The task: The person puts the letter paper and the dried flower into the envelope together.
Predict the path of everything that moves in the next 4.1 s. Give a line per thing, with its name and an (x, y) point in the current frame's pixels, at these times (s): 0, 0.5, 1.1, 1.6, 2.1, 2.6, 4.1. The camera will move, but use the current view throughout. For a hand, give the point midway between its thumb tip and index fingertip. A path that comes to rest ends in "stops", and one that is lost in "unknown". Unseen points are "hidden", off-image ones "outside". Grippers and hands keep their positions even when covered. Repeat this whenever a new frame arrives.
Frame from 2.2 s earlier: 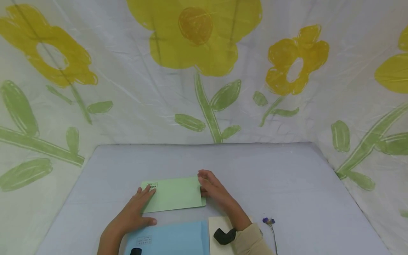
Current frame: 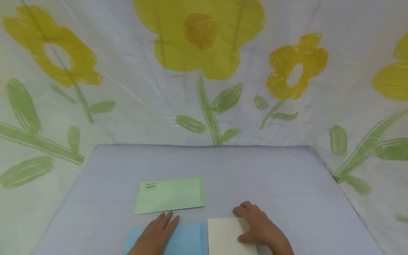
folded cream letter paper: (231, 237) (234, 231) (228, 226) (228, 229) (224, 238) (225, 239) (219, 238)
left hand: (178, 239) (186, 242) stops
right hand: (233, 226) (241, 223) (234, 217) (236, 215) (228, 224) stops

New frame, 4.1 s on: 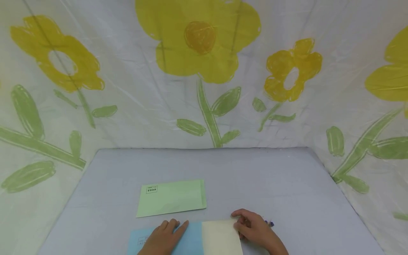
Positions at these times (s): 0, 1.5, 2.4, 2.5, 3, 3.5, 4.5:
right hand: (229, 222) (223, 226) (221, 226) (221, 226) stops

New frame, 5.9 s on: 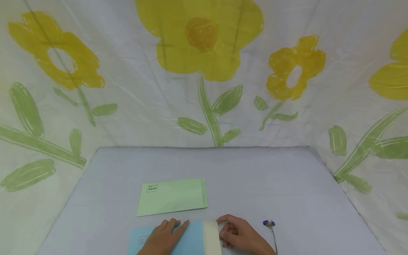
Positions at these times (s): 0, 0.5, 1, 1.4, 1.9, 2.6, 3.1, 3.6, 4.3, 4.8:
purple dried flower: (271, 227) (271, 227) (271, 227) (271, 227) (271, 227) (269, 223) (268, 221) (261, 228) (248, 222) (240, 225)
right hand: (216, 229) (213, 233) (210, 237) (208, 235) (206, 234) (253, 211) (259, 220) (254, 218) (250, 216) (243, 219)

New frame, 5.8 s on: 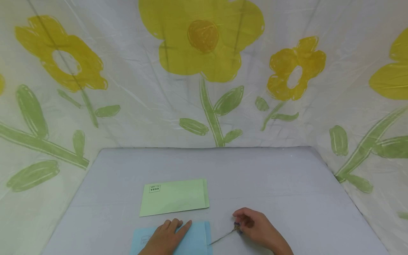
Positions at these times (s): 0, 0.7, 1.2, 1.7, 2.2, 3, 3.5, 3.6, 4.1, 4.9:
purple dried flower: (233, 230) (235, 226) (224, 237) (223, 241) (219, 241) (215, 243) (211, 245) (211, 245) stops
right hand: (235, 223) (235, 220) (226, 227) (223, 231) (220, 233) (215, 237) (213, 238) (212, 239) (208, 241) (207, 239)

